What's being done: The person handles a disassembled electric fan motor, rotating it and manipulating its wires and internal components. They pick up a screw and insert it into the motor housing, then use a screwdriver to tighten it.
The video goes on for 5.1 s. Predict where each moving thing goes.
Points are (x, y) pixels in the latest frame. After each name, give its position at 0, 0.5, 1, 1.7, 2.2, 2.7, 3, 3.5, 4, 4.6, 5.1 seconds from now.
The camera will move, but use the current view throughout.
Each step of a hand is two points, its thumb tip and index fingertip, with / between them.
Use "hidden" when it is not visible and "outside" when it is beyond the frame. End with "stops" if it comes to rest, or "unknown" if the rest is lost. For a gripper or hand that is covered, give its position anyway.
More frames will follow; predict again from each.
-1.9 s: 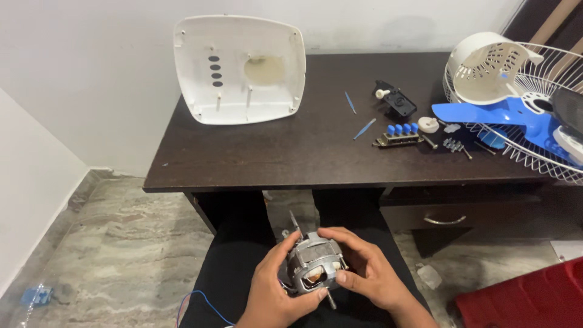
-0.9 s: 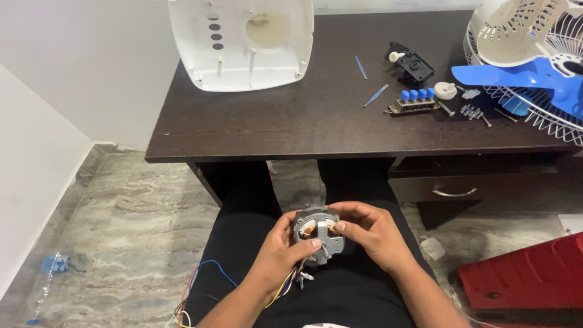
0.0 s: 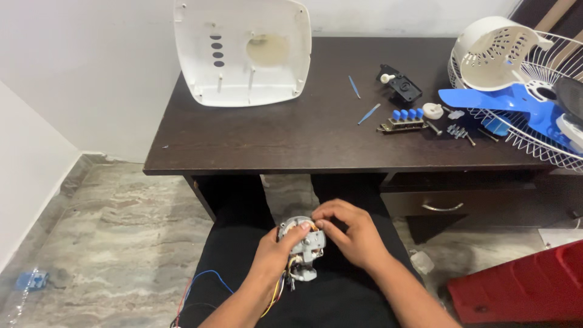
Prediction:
grey metal fan motor with wires and white bracket: (302, 243) (281, 245) (293, 244) (300, 240) (300, 239) (301, 240) (301, 239) (302, 241) (307, 237) (305, 247) (305, 247)
long metal screw: (315, 221) (288, 214) (310, 218) (313, 216) (314, 214) (312, 216) (314, 214) (314, 216) (318, 212) (319, 222) (320, 222)
left hand: (304, 226)/(309, 230) (262, 205)/(288, 220) (277, 210)/(301, 228) (286, 211)/(304, 225) (287, 211)/(306, 227) (288, 211)/(307, 227) (288, 212)/(306, 228) (289, 211)/(308, 227) (289, 211)/(308, 216) (290, 221)/(312, 233) (288, 223)/(308, 233)
right hand: (320, 225)/(318, 217) (292, 216)/(284, 212) (315, 226)/(302, 212) (318, 215)/(316, 215) (320, 215)/(315, 211) (317, 214)/(312, 216) (319, 214)/(313, 212) (320, 218)/(314, 217) (323, 212)/(318, 212) (325, 221)/(317, 222) (324, 222)/(318, 224)

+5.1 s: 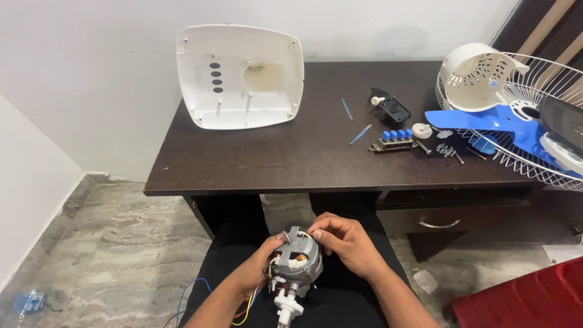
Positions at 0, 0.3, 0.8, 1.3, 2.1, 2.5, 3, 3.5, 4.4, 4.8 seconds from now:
grey metal fan motor with wires and white bracket: (297, 260) (298, 260) (290, 258) (262, 270) (247, 292) (267, 266) (282, 266) (285, 267) (279, 256) (282, 254)
long metal screw: (458, 158) (458, 158) (458, 158) (459, 157) (461, 157) (474, 165) (476, 171) (478, 172) (295, 269) (295, 266)
left hand: (280, 236)/(301, 245) (283, 235)/(302, 247) (272, 236)/(296, 248) (247, 234)/(297, 249) (244, 247)/(288, 262) (247, 226)/(293, 238) (270, 232)/(291, 247) (280, 240)/(294, 246) (275, 237)/(285, 234) (279, 233)/(288, 234)
right hand: (315, 234)/(308, 237) (315, 235)/(311, 237) (331, 232)/(329, 231) (472, 165)/(484, 159) (471, 166)/(475, 168) (482, 172)/(490, 177) (488, 181)/(493, 183) (485, 184)/(489, 189) (304, 272)/(302, 262) (307, 271)/(306, 264)

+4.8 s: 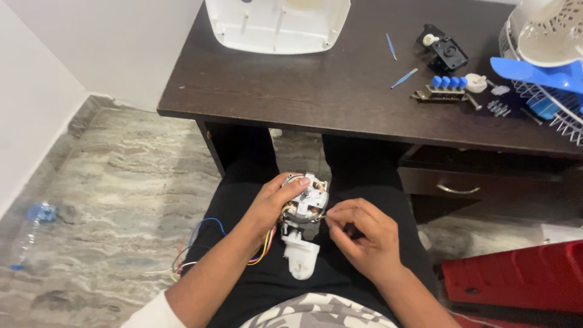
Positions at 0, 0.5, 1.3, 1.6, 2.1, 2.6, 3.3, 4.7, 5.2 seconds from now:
long metal screw: (320, 217) (327, 213) (323, 218) (320, 214) (321, 215) (321, 215) (325, 212) (327, 209) (330, 204)
right hand: (332, 223)/(333, 217) (335, 224)/(337, 216) (330, 226)/(326, 217) (329, 224)/(322, 212) (323, 221)/(326, 215) (321, 220)/(327, 218) (325, 218)/(328, 212) (331, 214)/(331, 208) (334, 210)/(334, 206)

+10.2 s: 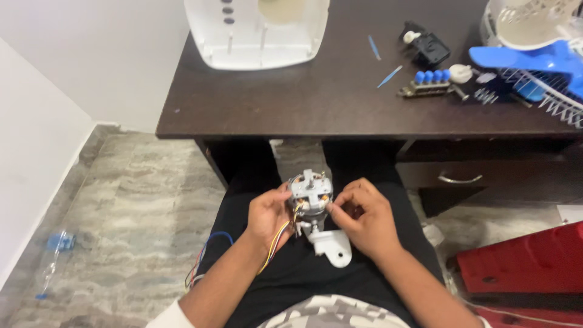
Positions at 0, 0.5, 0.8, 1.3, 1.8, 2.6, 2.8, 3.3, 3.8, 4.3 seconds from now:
grey metal fan motor with wires and white bracket: (311, 196) (309, 203) (307, 202) (303, 205) (299, 205) (329, 259) (331, 249) (335, 241) stops
small blue screwdriver: (390, 77) (390, 77) (390, 77) (390, 79) (361, 115) (360, 239) (374, 247) (378, 242) (371, 244) (365, 241)
left hand: (286, 194)/(307, 181) (285, 201)/(305, 189) (287, 200)/(308, 189) (296, 197)/(307, 189) (287, 189)/(302, 186) (348, 230)/(346, 241) (351, 220)/(349, 240) (353, 218)/(353, 234) stops
right hand: (330, 210)/(337, 207) (330, 220)/(332, 211) (333, 209)/(335, 205) (348, 114)/(372, 88) (368, 142)/(362, 134) (381, 221)/(385, 210) (393, 230)/(398, 218) (399, 229)/(402, 222) (385, 230)/(386, 225) (374, 237)/(370, 219)

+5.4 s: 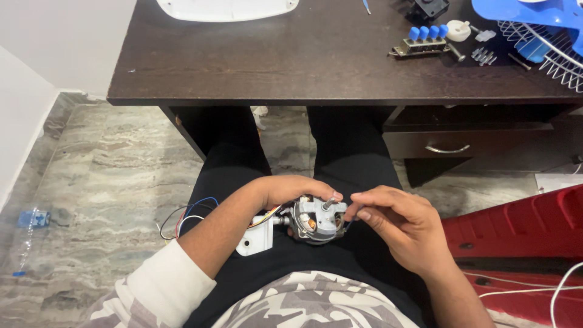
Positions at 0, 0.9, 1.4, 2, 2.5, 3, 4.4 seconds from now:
small blue screwdriver: (348, 221) (353, 225) (359, 233) (360, 220) (361, 220) (361, 221) (353, 215)
right hand: (360, 215)/(352, 199) (362, 217)/(366, 201) (368, 237)/(368, 232) (354, 218)/(369, 227) (353, 241)/(359, 237) (359, 225)/(363, 224) (347, 224)/(339, 205)

